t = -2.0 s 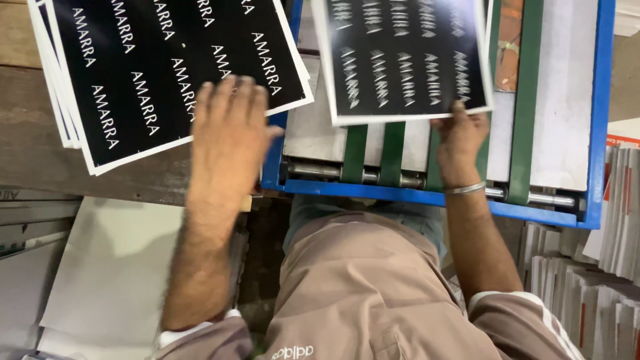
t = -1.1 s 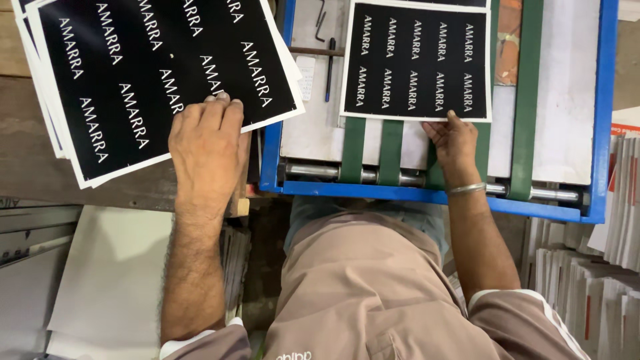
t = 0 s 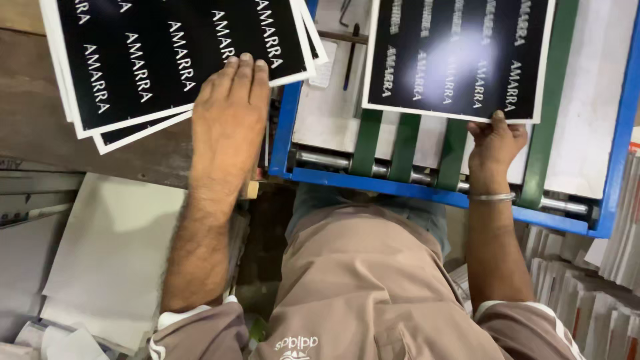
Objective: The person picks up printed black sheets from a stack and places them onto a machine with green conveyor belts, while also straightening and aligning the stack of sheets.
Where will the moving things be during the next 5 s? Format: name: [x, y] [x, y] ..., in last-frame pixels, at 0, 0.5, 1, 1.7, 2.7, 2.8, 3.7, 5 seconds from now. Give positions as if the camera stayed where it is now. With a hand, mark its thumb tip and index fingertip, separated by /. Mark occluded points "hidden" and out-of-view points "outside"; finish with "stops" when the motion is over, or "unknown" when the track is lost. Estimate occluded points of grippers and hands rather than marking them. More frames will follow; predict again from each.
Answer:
black AMARRA sheet: [456, 48] [432, 90] [438, 56] outside outside outside hidden hidden
black AMARRA sheet: [180, 35] [179, 35] [181, 45] [324, 51] [429, 76] [431, 70] [483, 32] hidden
black AMARRA sheet: hidden hidden hidden [144, 52] [187, 49] [186, 49] [316, 46] [432, 59]
black AMARRA sheet: hidden hidden hidden hidden hidden hidden [139, 64] [175, 45]
left hand: [261, 93]/[260, 60] [260, 94]/[252, 71] [240, 92]/[246, 78] [366, 136]/[355, 88] [242, 90]/[242, 75] [243, 92]/[242, 76] [353, 125]/[339, 82] [250, 91]/[249, 70]
right hand: [498, 111]/[502, 106] [468, 150]/[467, 150] [471, 121]/[458, 123] [421, 108]/[417, 108] [465, 130]/[463, 131] [462, 125]/[458, 126] [424, 95]/[420, 96] [447, 123]/[437, 123]

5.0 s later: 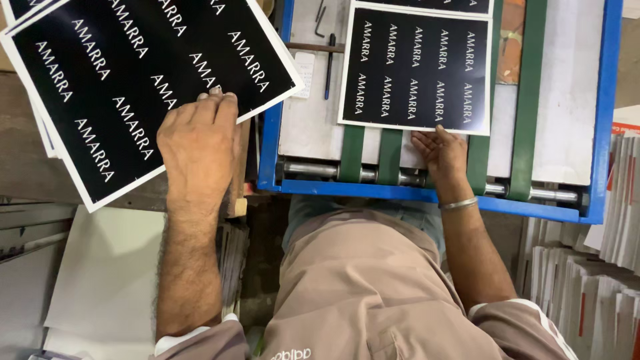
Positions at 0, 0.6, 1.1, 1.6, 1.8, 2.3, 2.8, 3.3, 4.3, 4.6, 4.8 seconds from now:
stack of black AMARRA sheets: [145, 80] [145, 80] [145, 80] [145, 80] [145, 80] [145, 80] [145, 80] [127, 95] [145, 48] [154, 25] [154, 25]
black AMARRA sheet: [416, 68] [420, 25] [420, 25] [420, 25] [420, 25] hidden hidden hidden hidden hidden hidden
black AMARRA sheet: [150, 80] [175, 71] [409, 61] [414, 108] [415, 93] [416, 58] outside stops
black AMARRA sheet: hidden [35, 88] [35, 88] [132, 71] [130, 74] [126, 82] [258, 76] [441, 85] [423, 67] [425, 46] [426, 33]
black AMARRA sheet: hidden hidden hidden hidden hidden hidden [74, 101] [119, 88] [150, 51] [155, 38] [155, 38]
left hand: [233, 115]/[229, 95] [243, 118]/[245, 88] [230, 107]/[215, 72] [221, 104]/[207, 75] [213, 103]/[205, 80] [218, 107]/[206, 82] [331, 136]/[324, 92] [289, 65]/[259, 40] [250, 94]/[230, 57] [249, 90]/[235, 53] [252, 80]/[234, 45]
right hand: [439, 125]/[430, 126] [393, 145]/[377, 132] [465, 124]/[462, 123] [455, 173]/[452, 173] [456, 154]/[451, 153] [456, 118]/[445, 118] [382, 145]/[367, 127] [494, 142]/[493, 137] [453, 135]/[445, 133] [429, 13]/outside outside

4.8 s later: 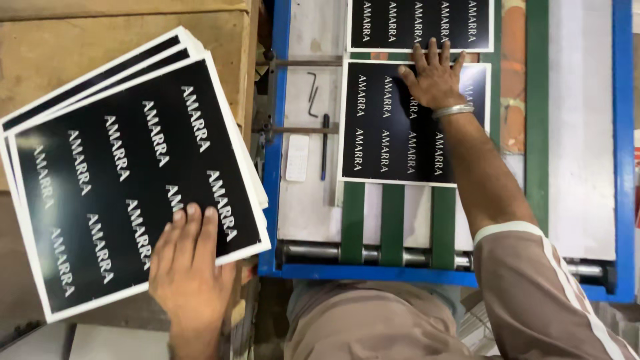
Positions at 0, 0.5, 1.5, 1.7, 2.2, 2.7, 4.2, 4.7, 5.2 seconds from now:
black AMARRA sheet: [415, 122] [420, 84] [419, 24] [419, 24] hidden hidden hidden hidden hidden
black AMARRA sheet: [135, 185] [135, 185] [133, 186] [124, 159] [417, 82] [419, 72] [412, 30] hidden hidden
black AMARRA sheet: hidden hidden hidden [231, 190] [231, 190] [138, 174] [412, 107] [430, 75] [430, 75]
black AMARRA sheet: hidden hidden hidden hidden hidden hidden [127, 162] [139, 173] [294, 157]
left hand: [228, 239]/[209, 210] [239, 258]/[213, 224] [208, 262]/[194, 226] [198, 245]/[174, 204] [246, 227]/[214, 196] [215, 228]/[214, 207] [211, 217]/[209, 190] [222, 230]/[219, 203] [354, 246]/[346, 211]
right hand: [401, 68]/[417, 44] [406, 62]/[429, 32] [399, 95]/[424, 66] [361, 183]/[351, 153] [455, 139]/[455, 138] [457, 116]/[457, 113] [454, 156]/[454, 152] [457, 134]/[449, 135] [388, 202]/[377, 199]

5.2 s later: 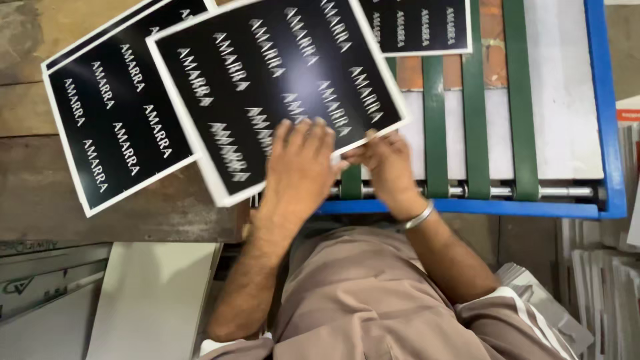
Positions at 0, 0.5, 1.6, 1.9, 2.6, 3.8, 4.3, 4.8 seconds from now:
black AMARRA sheet: [278, 90] [415, 93] [405, 23] [401, 14] hidden hidden hidden hidden
black AMARRA sheet: [125, 115] [167, 110] [143, 106] [132, 104] [386, 50] [388, 16] stops
black AMARRA sheet: hidden hidden hidden hidden [123, 101] [131, 103] [358, 49] [402, 61]
left hand: [336, 165]/[325, 129] [228, 133]/[227, 114] [229, 150]/[222, 124] [223, 156]/[216, 129] [251, 143]/[221, 110] [215, 152]/[207, 128] [269, 156]/[242, 124] [227, 147]/[221, 129]
right hand: [369, 133]/[360, 133] [456, 139]/[452, 136] [445, 74]/[440, 71] [436, 70]/[429, 70] [445, 108]/[439, 108] [372, 127]/[360, 123] [433, 98]/[428, 96] [459, 108]/[452, 111]

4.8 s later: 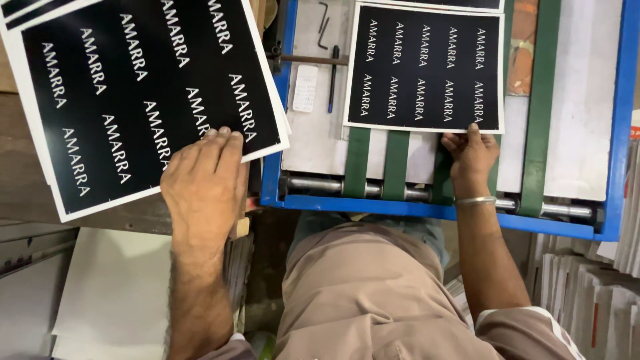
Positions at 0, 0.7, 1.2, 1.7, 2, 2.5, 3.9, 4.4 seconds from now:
black AMARRA sheet: [425, 68] [429, 10] [429, 10] [429, 10] [429, 10] hidden hidden hidden
black AMARRA sheet: [150, 98] [149, 93] [387, 66] [421, 90] [423, 74] [426, 42] [426, 42] hidden
black AMARRA sheet: hidden [262, 130] [262, 130] [146, 97] [148, 102] [171, 101] [421, 84] [421, 56]
black AMARRA sheet: hidden hidden hidden hidden hidden [35, 98] [143, 90] [163, 100]
left hand: [243, 152]/[238, 132] [225, 143]/[216, 101] [270, 153]/[250, 113] [242, 143]/[227, 114] [239, 140]/[223, 114] [260, 155]/[251, 112] [231, 135]/[231, 116] [255, 142]/[256, 116]
right hand: [475, 124]/[467, 127] [415, 139]/[401, 129] [458, 127]/[452, 126] [471, 148]/[463, 151] [464, 134]/[456, 133] [404, 158]/[392, 142] [457, 140]/[449, 142] [411, 158]/[398, 147]

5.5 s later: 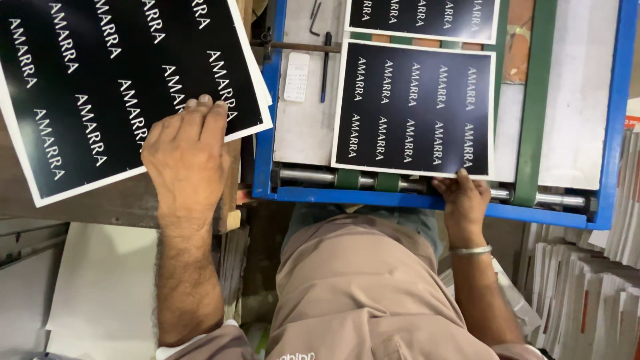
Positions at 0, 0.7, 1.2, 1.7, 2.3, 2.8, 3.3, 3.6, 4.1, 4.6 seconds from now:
black AMARRA sheet: [413, 108] [423, 57] [423, 57] [423, 57] [423, 57] hidden hidden hidden hidden hidden
black AMARRA sheet: [125, 85] [122, 85] [251, 104] [421, 93] [415, 87] [414, 10] stops
black AMARRA sheet: hidden hidden [76, 95] [76, 95] [131, 81] [119, 84] [340, 71] [434, 79] [412, 105] [413, 70]
left hand: [216, 122]/[220, 102] [216, 135]/[217, 107] [356, 174]/[346, 130] [214, 112]/[210, 85] [216, 126]/[220, 105] [201, 123]/[199, 90] [309, 152]/[289, 109] [222, 111]/[217, 79] [220, 119]/[221, 104] [226, 123]/[222, 99]
right hand: [461, 168]/[458, 171] [457, 139]/[446, 138] [382, 137]/[373, 137] [474, 150]/[474, 156] [458, 146]/[450, 146] [434, 146]/[424, 139] [435, 124]/[429, 124] [484, 137]/[484, 139] [460, 165]/[454, 166] [453, 140]/[440, 140]

